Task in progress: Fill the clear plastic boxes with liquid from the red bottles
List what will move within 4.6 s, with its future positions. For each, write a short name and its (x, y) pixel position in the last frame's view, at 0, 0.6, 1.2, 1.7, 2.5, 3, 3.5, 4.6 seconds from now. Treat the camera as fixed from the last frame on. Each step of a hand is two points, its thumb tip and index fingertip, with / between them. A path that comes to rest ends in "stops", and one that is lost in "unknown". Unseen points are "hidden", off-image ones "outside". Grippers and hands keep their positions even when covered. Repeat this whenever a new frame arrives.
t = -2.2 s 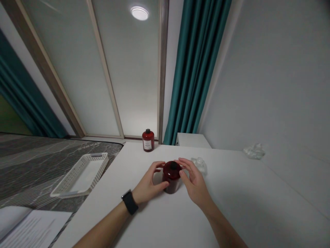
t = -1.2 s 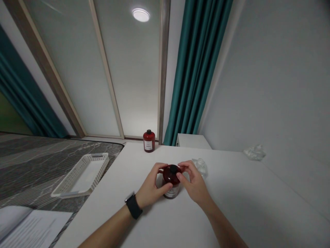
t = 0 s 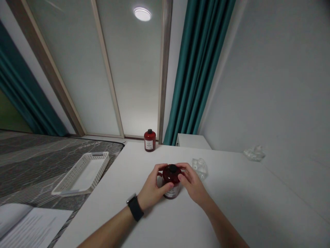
red bottle with black cap and white label: (172, 182) (168, 181) (149, 178) (133, 162) (133, 148) (132, 146) (130, 141) (128, 140)
red bottle with black cap and white label: (150, 141) (150, 141) (150, 141) (150, 141) (150, 141) (146, 141) (143, 142) (141, 140)
left hand: (171, 183)/(168, 167) (167, 181)/(164, 163) (150, 180)/(149, 163) (136, 162)/(133, 151) (136, 160)/(130, 146) (134, 157)/(131, 148) (131, 151)/(130, 143) (130, 151)/(128, 144)
right hand: (178, 174)/(175, 167) (174, 176)/(171, 164) (157, 175)/(156, 163) (146, 168)/(146, 158) (150, 150)/(158, 139) unknown

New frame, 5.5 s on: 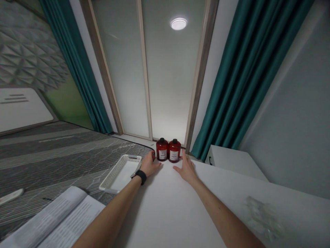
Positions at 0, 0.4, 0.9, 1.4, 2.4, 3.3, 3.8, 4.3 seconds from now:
clear square plastic box: (265, 221) (265, 221) (265, 221) (265, 221) (282, 211) (328, 207) outside outside
small clear stopper cap: hidden hidden (269, 210) (269, 210) (283, 203) (329, 201) hidden hidden
left hand: (160, 163)/(156, 153) (163, 167)/(162, 157) (197, 178)/(199, 178) (243, 215)/(247, 196) (275, 220)/(275, 198) (316, 213)/(315, 195) outside/(329, 186) outside
right hand: (175, 166)/(183, 149) (177, 172)/(185, 153) (210, 197)/(206, 180) (283, 225)/(279, 208) (297, 230)/(288, 202) outside outside outside

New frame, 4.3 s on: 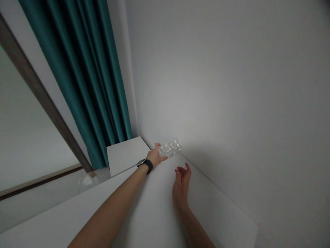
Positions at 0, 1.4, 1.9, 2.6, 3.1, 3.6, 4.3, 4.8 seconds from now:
left hand: (167, 158)/(161, 146) (161, 166)/(159, 155) (149, 182)/(149, 179) (80, 240)/(85, 232) outside outside outside outside
right hand: (180, 171)/(185, 164) (175, 170)/(182, 161) (174, 171)/(177, 162) (146, 185)/(143, 180) outside/(72, 245) outside outside outside

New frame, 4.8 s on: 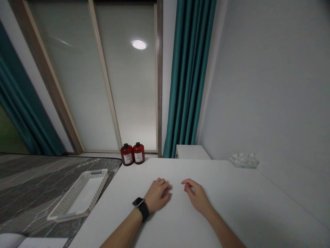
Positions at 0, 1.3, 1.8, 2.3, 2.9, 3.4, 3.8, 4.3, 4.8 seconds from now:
clear square plastic box: (238, 161) (238, 161) (236, 160) (220, 167) (171, 184) (172, 182) (170, 183) (171, 187) (168, 186)
clear square plastic box: (252, 161) (252, 161) (249, 159) (233, 165) (184, 180) (185, 179) (182, 180) (192, 172) (205, 167)
right hand: (185, 184)/(181, 185) (225, 158)/(224, 152) (238, 154)/(243, 154) (222, 161)/(225, 161) (183, 181)/(178, 176) (157, 204)/(145, 197) (184, 173)/(182, 162) (193, 166)/(194, 160) (183, 187)/(180, 170)

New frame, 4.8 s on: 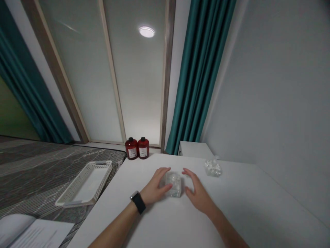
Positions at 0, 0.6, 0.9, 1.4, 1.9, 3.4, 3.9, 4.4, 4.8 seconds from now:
clear square plastic box: (173, 185) (173, 186) (173, 185) (173, 185) (174, 185) (178, 190) stops
small clear stopper cap: (174, 178) (174, 180) (174, 179) (173, 181) (175, 178) (179, 181) stops
left hand: (171, 187)/(172, 171) (174, 182)/(176, 175) (170, 185)/(169, 167) (169, 187)/(166, 166) (171, 189)/(169, 169) (176, 198)/(172, 172) (176, 198)/(173, 172) (166, 183)/(165, 166) (145, 142)/(147, 139)
right hand: (189, 187)/(186, 169) (174, 195)/(181, 168) (176, 194)/(182, 170) (176, 195)/(180, 173) (179, 193)/(179, 174) (180, 186)/(182, 168) (180, 186)/(181, 170) (178, 196)/(182, 170) (179, 195)/(183, 170)

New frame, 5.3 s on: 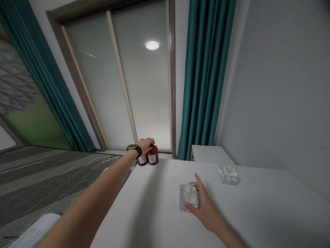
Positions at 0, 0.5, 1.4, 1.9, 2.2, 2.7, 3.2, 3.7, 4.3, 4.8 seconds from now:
red bottle with black cap and white label: (153, 154) (163, 176) (168, 176) stops
clear square plastic box: (189, 198) (189, 197) (194, 196) (195, 198) (194, 200) stops
small clear stopper cap: (189, 189) (190, 188) (195, 187) (195, 192) (196, 191) (203, 186) (206, 186) (211, 183) (209, 183) (209, 183)
left hand: (154, 148)/(154, 144) (161, 166)/(164, 160) (166, 180)/(169, 160) (189, 207)/(189, 184) (193, 212)/(189, 185) (193, 215)/(190, 189) stops
right hand: (189, 204)/(195, 176) (189, 203)/(197, 174) (194, 203)/(197, 175) (195, 204)/(192, 185) (195, 195)/(192, 186) (200, 188)/(197, 180) (203, 187)/(202, 181) (209, 183)/(209, 176) (208, 183)/(206, 174) (208, 183)/(206, 173)

